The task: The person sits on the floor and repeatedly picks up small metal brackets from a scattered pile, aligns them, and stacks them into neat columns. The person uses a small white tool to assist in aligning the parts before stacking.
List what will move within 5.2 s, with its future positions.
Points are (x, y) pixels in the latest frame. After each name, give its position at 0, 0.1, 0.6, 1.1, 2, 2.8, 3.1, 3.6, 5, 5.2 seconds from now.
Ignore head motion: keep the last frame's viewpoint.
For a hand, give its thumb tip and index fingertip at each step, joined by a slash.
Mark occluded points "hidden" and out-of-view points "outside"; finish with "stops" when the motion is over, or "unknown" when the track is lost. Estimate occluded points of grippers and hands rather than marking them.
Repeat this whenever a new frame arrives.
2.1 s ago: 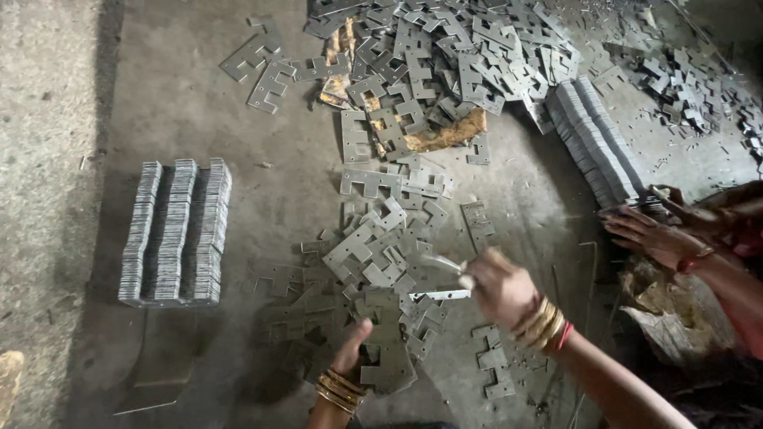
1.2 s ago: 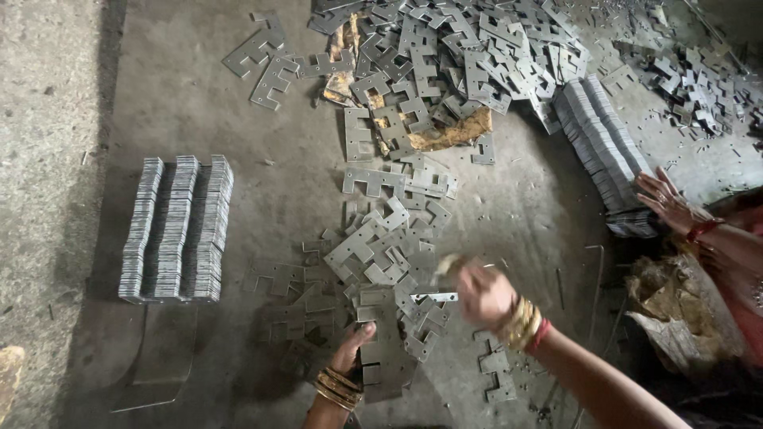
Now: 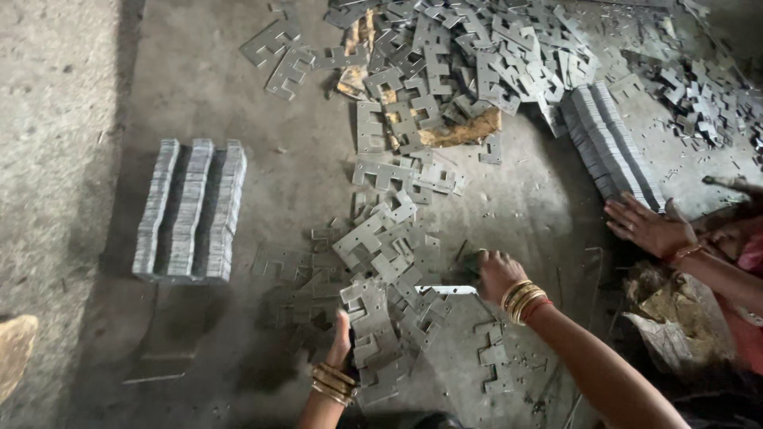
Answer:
first bunch of E-shaped metal plates: (373, 334) (376, 327) (384, 348) (249, 310) (161, 316) hidden hidden hidden hidden hidden
left hand: (340, 315)/(372, 310) (347, 312)/(376, 311) (368, 315)/(379, 299) (225, 346)/(225, 311) (139, 328)/(90, 264) (274, 289)/(263, 262) (297, 304)/(292, 288) (363, 247)/(360, 234) (344, 276)/(350, 267) (362, 289)/(352, 269)
right hand: (483, 283)/(488, 260) (484, 268)/(494, 265) (404, 310)/(401, 283) (235, 329)/(239, 286) (179, 325)/(194, 266) (409, 267)/(404, 250) (400, 271)/(376, 256) (399, 272)/(376, 257) (418, 291)/(394, 280) (418, 277)/(387, 258)

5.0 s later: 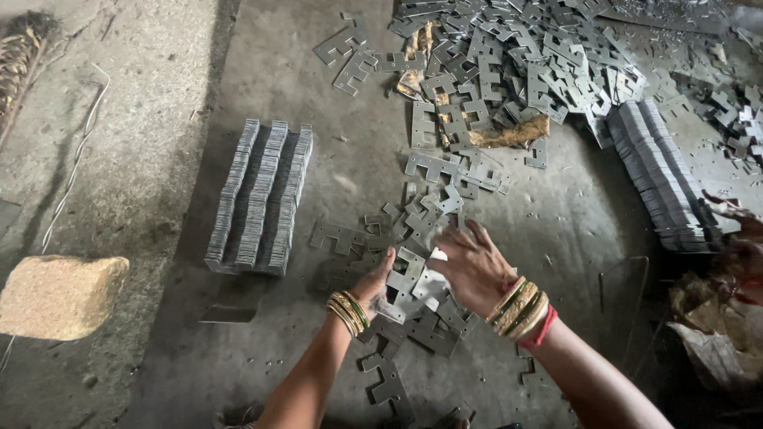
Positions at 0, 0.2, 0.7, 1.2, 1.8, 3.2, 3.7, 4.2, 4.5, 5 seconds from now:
second bunch of E-shaped metal plates: (403, 284) (407, 288) (392, 279) (394, 275) (404, 281) (365, 304) (316, 298) (316, 307) (313, 302) (298, 304)
E-shaped metal plate: (337, 238) (337, 238) (337, 238) (337, 238) (337, 238) (337, 238) (337, 238) (326, 230) (323, 224) hidden
left hand: (396, 264)/(398, 259) (409, 280)/(398, 263) (387, 264)/(389, 255) (374, 256)/(374, 255) (365, 255)/(384, 261) (341, 267)/(371, 275) (291, 273)/(313, 269) (268, 283)/(288, 279) (270, 283)/(303, 273) (260, 285)/(297, 273)
right hand: (469, 278)/(446, 267) (466, 268)/(438, 249) (483, 257)/(478, 250) (483, 247)/(492, 242) (473, 255)/(473, 253) (404, 244)/(415, 229) (376, 231)/(388, 204) (335, 244)/(334, 219) (338, 236)/(336, 218) (352, 286)/(350, 240)

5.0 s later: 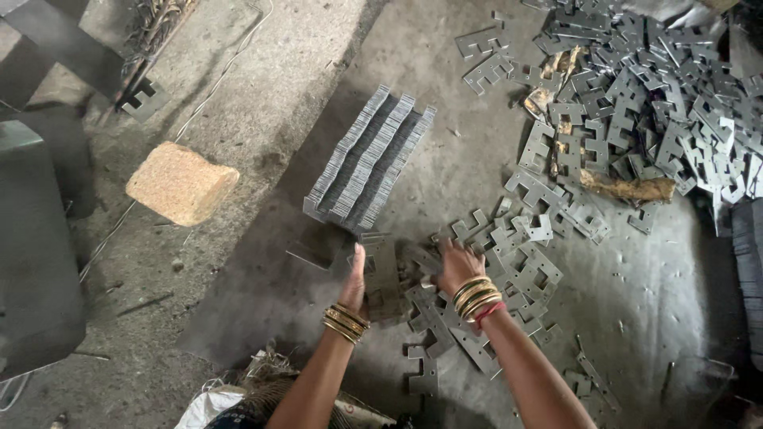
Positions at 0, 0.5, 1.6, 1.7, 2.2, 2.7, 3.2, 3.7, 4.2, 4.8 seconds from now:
second bunch of E-shaped metal plates: (381, 278) (393, 285) (406, 283) (410, 293) (410, 298) (412, 298) (387, 277) (396, 282) (394, 291) (404, 290)
E-shaped metal plate: (427, 261) (455, 261) hidden hidden hidden hidden hidden hidden hidden hidden
left hand: (358, 247)/(388, 249) (383, 259)/(402, 263) (393, 257)/(418, 264) (398, 258)/(425, 271) (398, 260)/(424, 277) (389, 256)/(422, 274) (365, 243)/(394, 252) (366, 245)/(404, 259) (387, 262)/(397, 269) (389, 258)/(397, 270)
right hand: (431, 283)/(445, 239) (458, 271)/(461, 248) (481, 304)/(486, 282) (478, 296)/(489, 269) (491, 284)/(468, 257) (466, 291)/(470, 276) (434, 315)/(442, 298) (448, 324)/(458, 293) (460, 298)/(442, 282) (442, 415)/(432, 394)

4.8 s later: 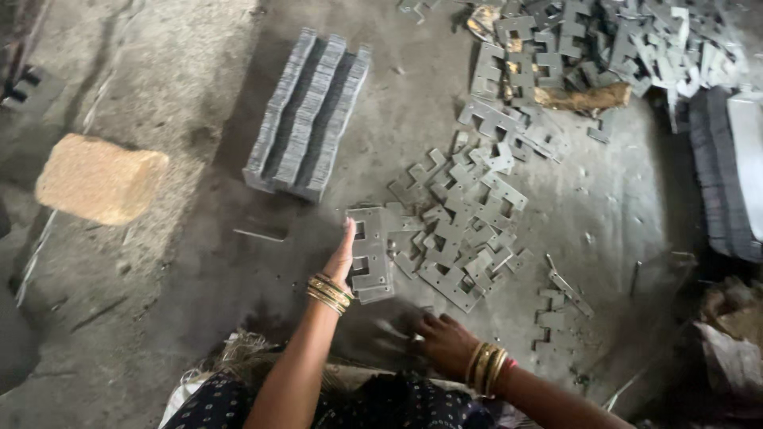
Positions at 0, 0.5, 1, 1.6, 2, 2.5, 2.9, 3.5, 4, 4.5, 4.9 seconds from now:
second bunch of E-shaped metal plates: (371, 253) (386, 248) (383, 253) (393, 255) (389, 253) (391, 251) (399, 256) (396, 270) (398, 261) (394, 256) (402, 270)
left hand: (348, 224)/(362, 233) (362, 221)/(391, 229) (371, 231)/(385, 230) (359, 223)/(400, 230) (361, 224)/(399, 234) (365, 225)/(398, 234) (370, 222)/(405, 228) (379, 242)/(397, 248) (379, 232)/(394, 232) (371, 228)/(401, 238) (375, 232)/(402, 237)
right hand: (425, 365)/(414, 347) (551, 317)/(549, 317) (448, 230)/(483, 214) (453, 245)/(467, 215) (538, 266)/(535, 244) (452, 304)/(466, 275) (444, 278)/(458, 255) (477, 277)/(486, 252) (460, 264)/(472, 235) (463, 258)/(471, 244) (479, 253)/(493, 231)

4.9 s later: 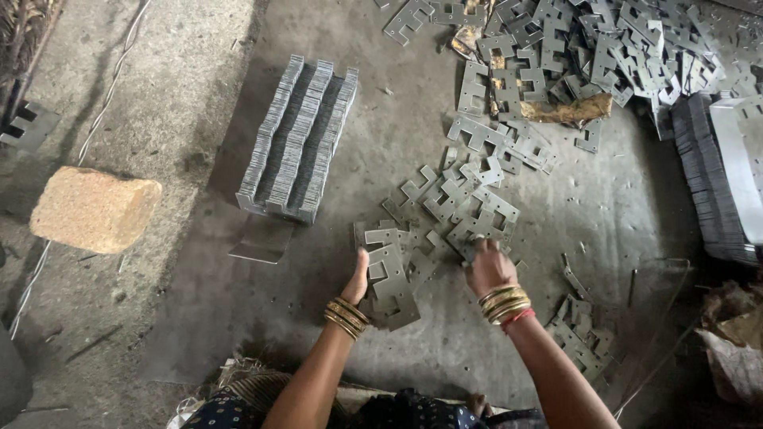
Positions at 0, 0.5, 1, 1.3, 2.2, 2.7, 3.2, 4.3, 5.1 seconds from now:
second bunch of E-shaped metal plates: (390, 284) (390, 281) (368, 273) (378, 277) (390, 289) (388, 289) (389, 311) (393, 292) (301, 249)
left hand: (360, 247)/(388, 250) (359, 253)/(391, 257) (341, 251)/(375, 259) (356, 256)/(382, 262) (369, 262)/(396, 269) (365, 263)/(400, 274) (383, 275)/(398, 273) (367, 262)/(375, 248) (262, 269)/(274, 211)
right hand: (464, 263)/(477, 240) (449, 259)/(448, 236) (439, 298)/(429, 277) (446, 280)/(435, 263) (466, 264)/(460, 238) (484, 272)/(489, 247) (432, 299)/(404, 282) (396, 310)/(416, 264) (315, 284)/(336, 236)

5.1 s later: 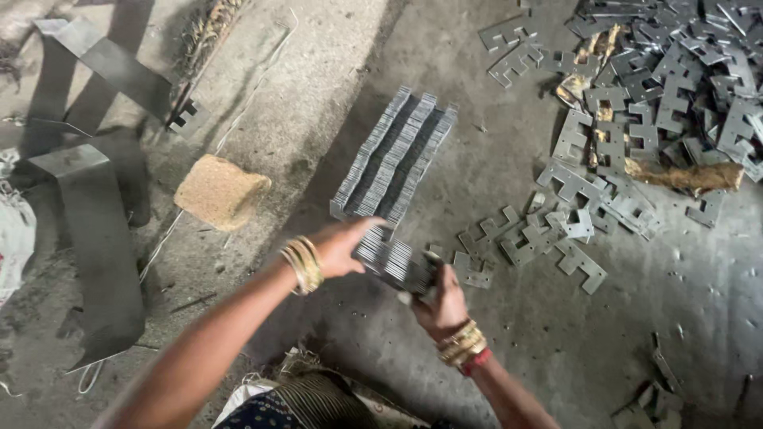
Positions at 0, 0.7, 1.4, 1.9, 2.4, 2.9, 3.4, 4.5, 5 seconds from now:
second bunch of E-shaped metal plates: (397, 260) (364, 235) hidden hidden hidden hidden hidden hidden hidden
left hand: (360, 270)/(381, 221) (332, 234)/(336, 178) (368, 233)/(398, 181) (485, 339)/(505, 296) (498, 333)/(502, 288) (523, 301)/(520, 266) unknown
right hand: (402, 295)/(430, 255) (373, 255)/(413, 219) outside outside outside (739, 212)/outside (746, 136)/(753, 132) outside (748, 173)/(758, 175)

